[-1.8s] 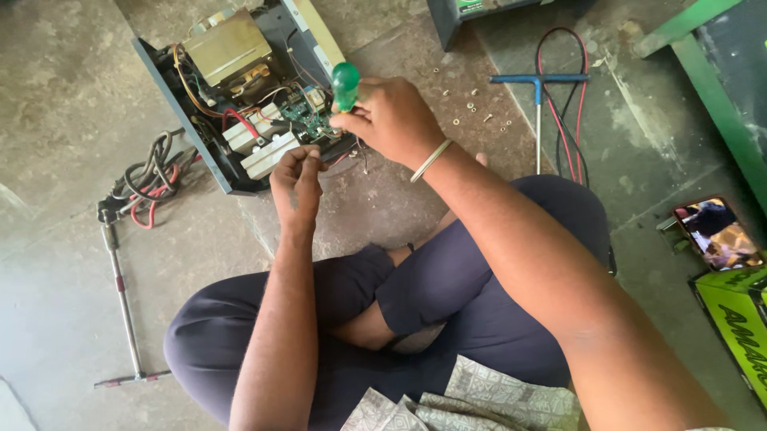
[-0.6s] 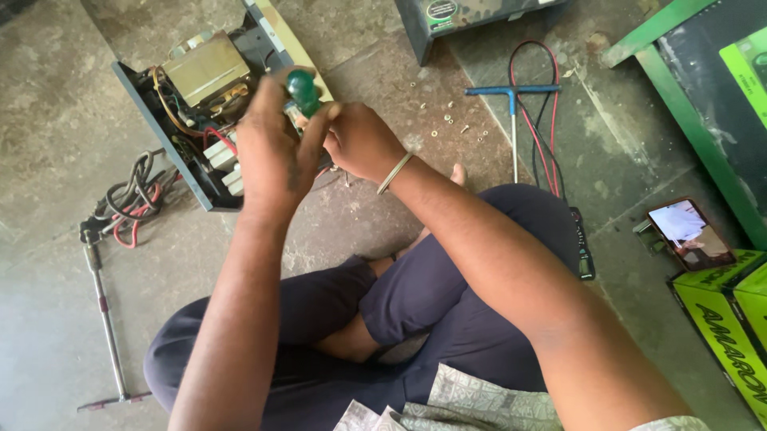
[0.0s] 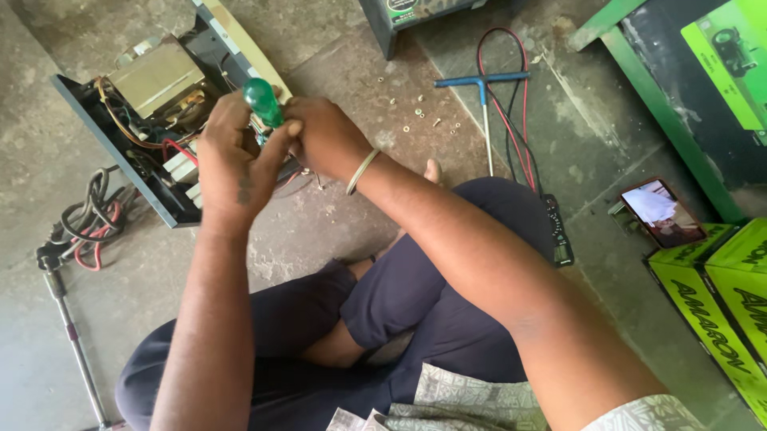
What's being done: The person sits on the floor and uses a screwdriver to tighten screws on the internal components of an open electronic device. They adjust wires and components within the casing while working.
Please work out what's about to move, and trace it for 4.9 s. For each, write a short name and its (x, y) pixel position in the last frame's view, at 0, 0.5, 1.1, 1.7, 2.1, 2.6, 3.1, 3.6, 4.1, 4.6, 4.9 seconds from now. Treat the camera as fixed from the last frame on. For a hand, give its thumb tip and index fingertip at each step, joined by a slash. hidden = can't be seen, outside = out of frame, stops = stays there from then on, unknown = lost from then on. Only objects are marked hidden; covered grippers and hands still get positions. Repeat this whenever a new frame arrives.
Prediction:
green-handled screwdriver with yellow shaft: (270, 113) (276, 107) (276, 108) (281, 107) (283, 108) (282, 111) (284, 122) (278, 128) (280, 125) (270, 123) (274, 118)
left hand: (291, 131)/(265, 97) (284, 123)/(273, 115) (292, 122)/(275, 122) (287, 123)/(274, 115) (295, 123)/(268, 121) (289, 133)/(275, 126) (301, 139)/(294, 124) (292, 144)/(280, 138) (292, 138)/(270, 137) stops
right hand: (286, 136)/(280, 123) (290, 135)/(286, 127) (293, 140)/(292, 137) (290, 137)/(291, 135) (294, 142)/(292, 136) (293, 141)/(298, 144) (289, 144)/(288, 142) (281, 149)/(286, 149) (288, 149)/(292, 149) stops

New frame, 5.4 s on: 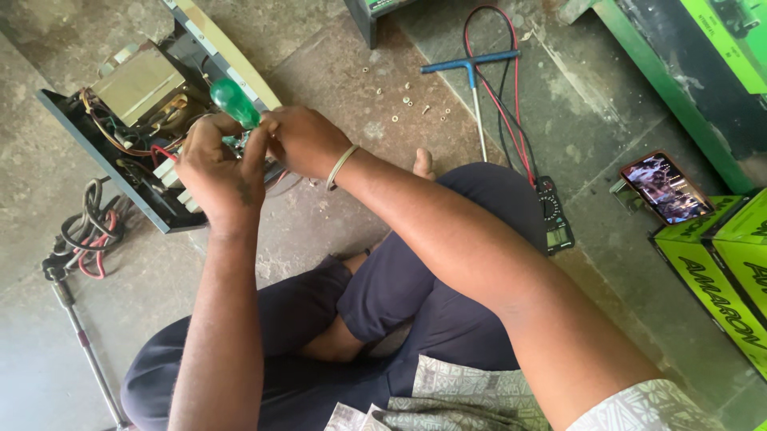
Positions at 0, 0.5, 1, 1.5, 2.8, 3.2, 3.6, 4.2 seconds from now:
green-handled screwdriver with yellow shaft: (247, 116) (245, 117) (247, 111) (245, 109) (250, 129) (251, 136) (249, 134) (258, 122)
left hand: (270, 123)/(240, 130) (263, 124)/(237, 128) (266, 116)/(234, 124) (260, 118)/(236, 116) (280, 163)/(287, 163) (281, 152)/(289, 145) (273, 154)/(288, 143) (277, 157)/(286, 158)
right hand: (268, 139)/(269, 133) (270, 144)/(267, 136) (268, 135)/(268, 134) (268, 132)/(266, 131) (269, 145)/(251, 116) (267, 144)/(253, 129) (259, 142)/(258, 129) (255, 136)/(272, 137)

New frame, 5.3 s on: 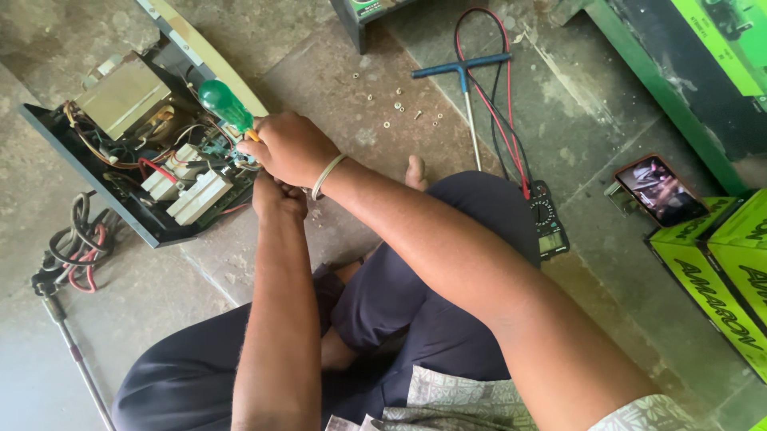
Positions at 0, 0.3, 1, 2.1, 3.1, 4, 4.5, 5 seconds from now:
green-handled screwdriver with yellow shaft: (247, 129) (242, 125) (220, 130) (297, 256) (291, 263) stops
left hand: (266, 160)/(272, 165) (264, 170)/(270, 173) (256, 201)/(261, 208) (233, 229)/(235, 221) (222, 217)/(252, 200) (216, 211)/(262, 201) (216, 210)/(262, 204) (236, 210)/(260, 199)
right hand: (240, 145)/(263, 143) (234, 144)/(258, 142) (225, 165)/(244, 157) (325, 238)/(320, 231) (255, 237)/(259, 233) (264, 230)/(268, 226) (263, 221)/(269, 223) (294, 156)/(301, 143)

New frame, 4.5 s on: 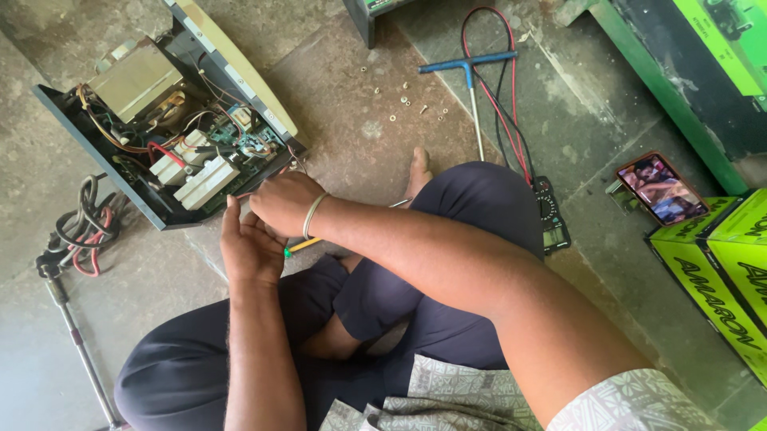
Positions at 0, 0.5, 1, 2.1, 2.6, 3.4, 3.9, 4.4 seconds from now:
green-handled screwdriver with yellow shaft: (306, 243) (306, 243) (292, 216) (280, 224) (293, 220) stops
left hand: (226, 199)/(271, 195) (246, 199)/(269, 191) (316, 221)/(307, 204) (293, 213)/(290, 198) (217, 169)/(177, 156) (215, 167)/(184, 156) (216, 168)/(182, 157) (215, 167)/(177, 154)
right hand: (272, 212)/(277, 214) (305, 148)/(313, 136) (387, 72)/(404, 53) (337, 206)/(333, 205) (337, 207)/(334, 204) (335, 205)/(333, 201) stops

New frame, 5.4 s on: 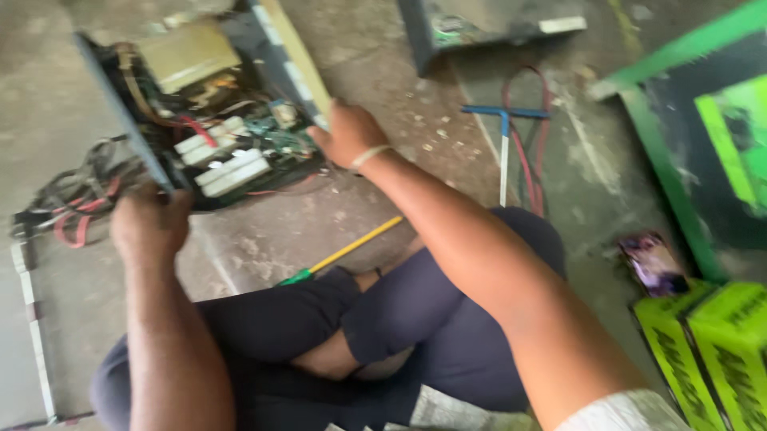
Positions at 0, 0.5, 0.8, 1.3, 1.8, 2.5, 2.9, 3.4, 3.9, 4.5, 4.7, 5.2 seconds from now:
green-handled screwdriver with yellow shaft: (339, 254) (339, 254) (339, 254) (361, 241) (277, 216) outside (204, 15) (212, 42) (218, 35) (220, 29) (212, 20) (250, 34)
open inverter chassis with transformer and circuit board: (210, 105) (230, 135) (223, 144) stops
left hand: (184, 192)/(167, 198) (197, 229)/(179, 225) (192, 228)/(173, 222) (175, 198)/(150, 182) (48, 190)/(91, 202) (230, 119)/(234, 117) (278, 137)/(283, 119) (284, 139)/(281, 136) (285, 141)/(272, 148) (277, 147)/(277, 136) (278, 146)/(276, 138) (284, 148)/(280, 145)
right hand: (313, 131)/(334, 113) (337, 198)/(340, 198) (313, 258)/(316, 256) (307, 242)/(313, 241) (288, 209)/(289, 201) (324, 49)/(312, 47) (291, 106)/(285, 99) (286, 119)/(276, 107) (283, 120)/(274, 109) (274, 123)/(275, 107) (268, 119)/(269, 104) (274, 122)/(275, 114)

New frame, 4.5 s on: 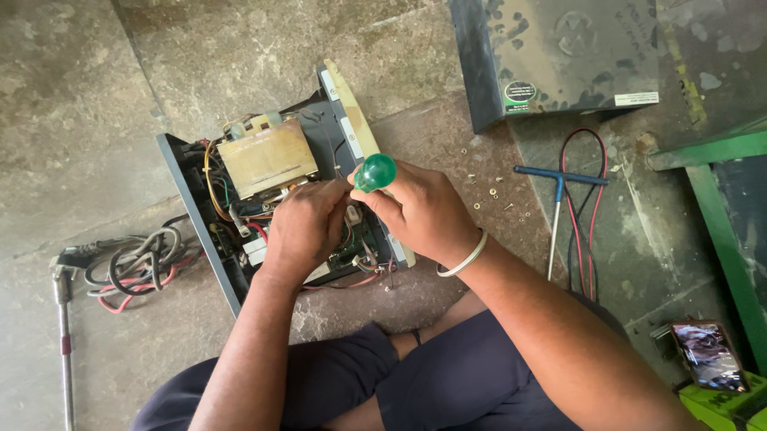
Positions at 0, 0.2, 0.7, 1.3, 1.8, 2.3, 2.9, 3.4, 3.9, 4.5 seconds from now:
green-handled screwdriver with yellow shaft: (366, 181) (371, 179) hidden outside outside outside outside outside outside (766, 278)
left hand: (346, 201)/(347, 189) (347, 201)/(345, 192) (350, 198)/(346, 194) (350, 197)/(346, 171) (359, 204)/(350, 181) (340, 209)/(328, 201) (342, 215)/(333, 205) (339, 211)/(339, 204) (337, 204)/(328, 203) (348, 209)/(341, 199)
right hand: (356, 195)/(358, 177) (352, 192)/(354, 176) (354, 191)/(354, 179) (374, 208)/(341, 189) (372, 200)/(335, 213) (340, 208)/(344, 196) (340, 201)/(330, 171) (335, 206)/(324, 178) (337, 213)/(337, 195) (342, 196)/(340, 174)

